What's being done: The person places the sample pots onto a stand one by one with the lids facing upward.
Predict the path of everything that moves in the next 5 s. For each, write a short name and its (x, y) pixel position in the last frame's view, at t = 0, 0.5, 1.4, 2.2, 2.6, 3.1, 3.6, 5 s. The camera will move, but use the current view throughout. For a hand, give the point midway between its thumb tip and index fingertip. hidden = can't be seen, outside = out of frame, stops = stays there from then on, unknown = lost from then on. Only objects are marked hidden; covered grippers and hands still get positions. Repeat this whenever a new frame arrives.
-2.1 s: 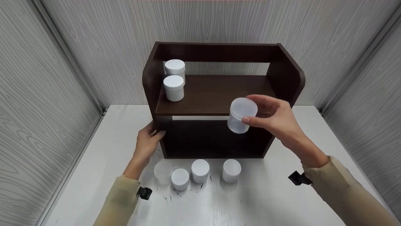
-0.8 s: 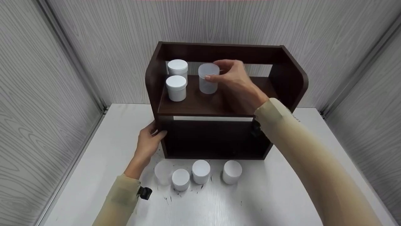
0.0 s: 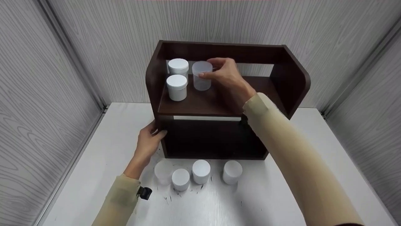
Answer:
right hand: (200, 66) (198, 65) (205, 66) (239, 135) (245, 154) (243, 165) (239, 167) (232, 167)

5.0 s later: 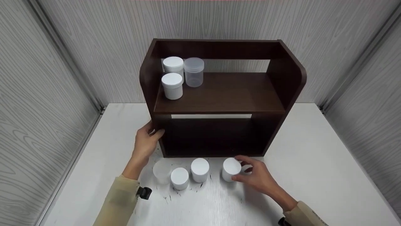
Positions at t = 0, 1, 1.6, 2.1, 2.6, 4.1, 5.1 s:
tall white sample pot: (231, 169) (234, 171) (235, 172) (236, 173) (238, 164) (209, 92) (197, 84)
right hand: (230, 165) (231, 166) (233, 166) (234, 166) (237, 158) (208, 81) (195, 72)

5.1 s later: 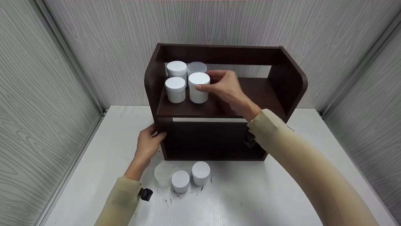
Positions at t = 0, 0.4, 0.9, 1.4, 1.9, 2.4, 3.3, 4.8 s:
right hand: (198, 77) (197, 77) (196, 77) (211, 86) (229, 134) (232, 162) (214, 170) (202, 170)

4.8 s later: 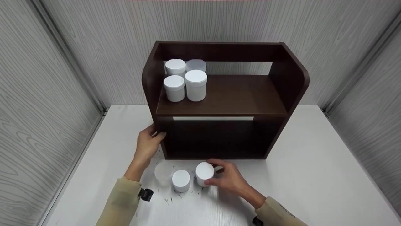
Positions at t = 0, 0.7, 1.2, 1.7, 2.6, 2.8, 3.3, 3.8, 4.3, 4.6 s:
tall white sample pot: (204, 174) (212, 175) (214, 176) (217, 177) (235, 141) (236, 130) (235, 96) (227, 85) (222, 79) (220, 77)
right hand: (203, 169) (209, 169) (211, 170) (213, 171) (235, 135) (236, 123) (234, 87) (225, 74) (218, 69) (217, 66)

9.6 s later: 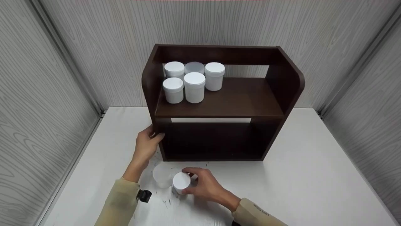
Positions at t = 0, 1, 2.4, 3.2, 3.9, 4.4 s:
short white sample pot: (182, 183) (195, 183) (218, 162) (230, 122) (221, 94) (217, 90)
right hand: (179, 178) (193, 177) (215, 156) (229, 114) (220, 85) (215, 81)

